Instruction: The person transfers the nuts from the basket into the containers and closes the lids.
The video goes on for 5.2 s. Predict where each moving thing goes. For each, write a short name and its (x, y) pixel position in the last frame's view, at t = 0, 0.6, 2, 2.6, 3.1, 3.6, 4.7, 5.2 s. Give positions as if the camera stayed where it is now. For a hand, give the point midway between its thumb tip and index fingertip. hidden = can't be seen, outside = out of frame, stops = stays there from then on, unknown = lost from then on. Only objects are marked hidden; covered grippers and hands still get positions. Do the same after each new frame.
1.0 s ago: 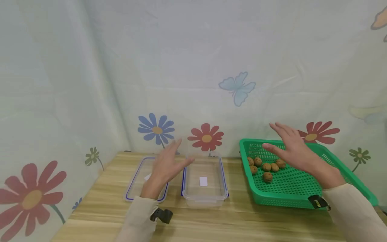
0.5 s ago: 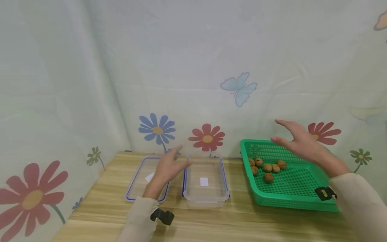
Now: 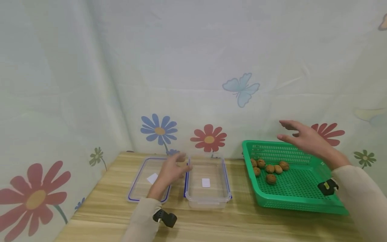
brown walnut: (284, 166) (284, 166) (284, 166) (284, 166) (285, 166) (279, 152) (253, 142) (241, 148)
right hand: (272, 129) (273, 136) (277, 157) (278, 163) (279, 163) (273, 151) (250, 140) (238, 146)

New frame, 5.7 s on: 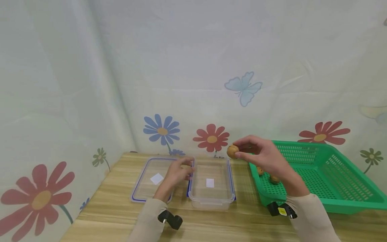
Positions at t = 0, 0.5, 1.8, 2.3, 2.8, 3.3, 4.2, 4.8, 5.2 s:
brown walnut: (233, 151) (222, 159) (202, 186) (200, 191) (198, 194) (198, 197) stops
right hand: (230, 150) (219, 156) (197, 183) (195, 187) (195, 190) (195, 193) (201, 179) (222, 157) (237, 146)

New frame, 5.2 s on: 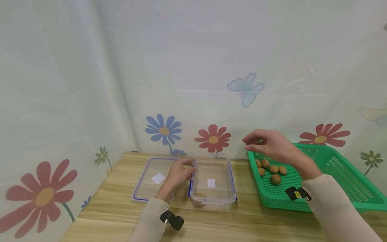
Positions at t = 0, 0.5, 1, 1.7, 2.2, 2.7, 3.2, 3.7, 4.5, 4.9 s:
light brown walnut: (283, 171) (283, 171) (283, 171) (283, 171) (283, 171) (283, 171) (283, 171) (283, 168) (273, 151) (260, 147)
right hand: (239, 146) (253, 142) (264, 145) (272, 153) (276, 160) (277, 165) (277, 167) (277, 166) (267, 150) (255, 147)

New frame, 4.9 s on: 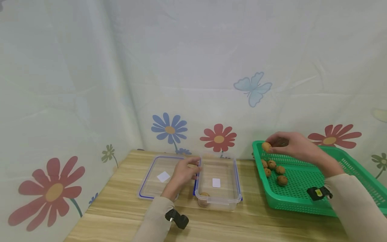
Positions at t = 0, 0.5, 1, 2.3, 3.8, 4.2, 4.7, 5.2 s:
light brown walnut: (267, 147) (251, 149) (233, 153) (208, 177) (204, 188) stops
right hand: (261, 147) (246, 148) (230, 153) (203, 175) (200, 186) (200, 185) (204, 176) (216, 160)

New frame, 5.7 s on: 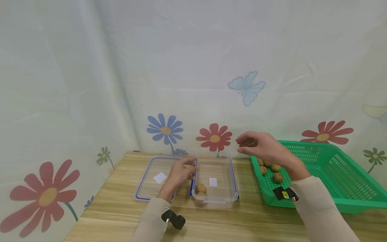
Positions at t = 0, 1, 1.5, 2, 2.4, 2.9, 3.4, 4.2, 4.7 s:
dark brown walnut: (278, 178) (278, 178) (278, 178) (278, 178) (278, 178) (276, 178) (277, 179) (275, 172) (270, 160)
right hand: (232, 147) (263, 144) (267, 150) (269, 159) (271, 166) (270, 172) (270, 173) (269, 168) (265, 157)

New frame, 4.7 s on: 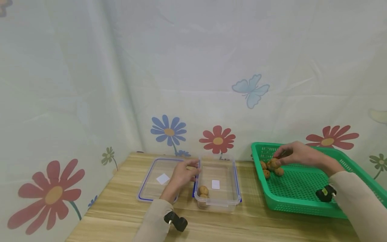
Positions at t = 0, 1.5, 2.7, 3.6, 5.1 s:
dark brown walnut: (275, 163) (244, 160) (217, 181) (216, 194) (216, 198)
right hand: (269, 160) (242, 157) (213, 177) (211, 191) (210, 195)

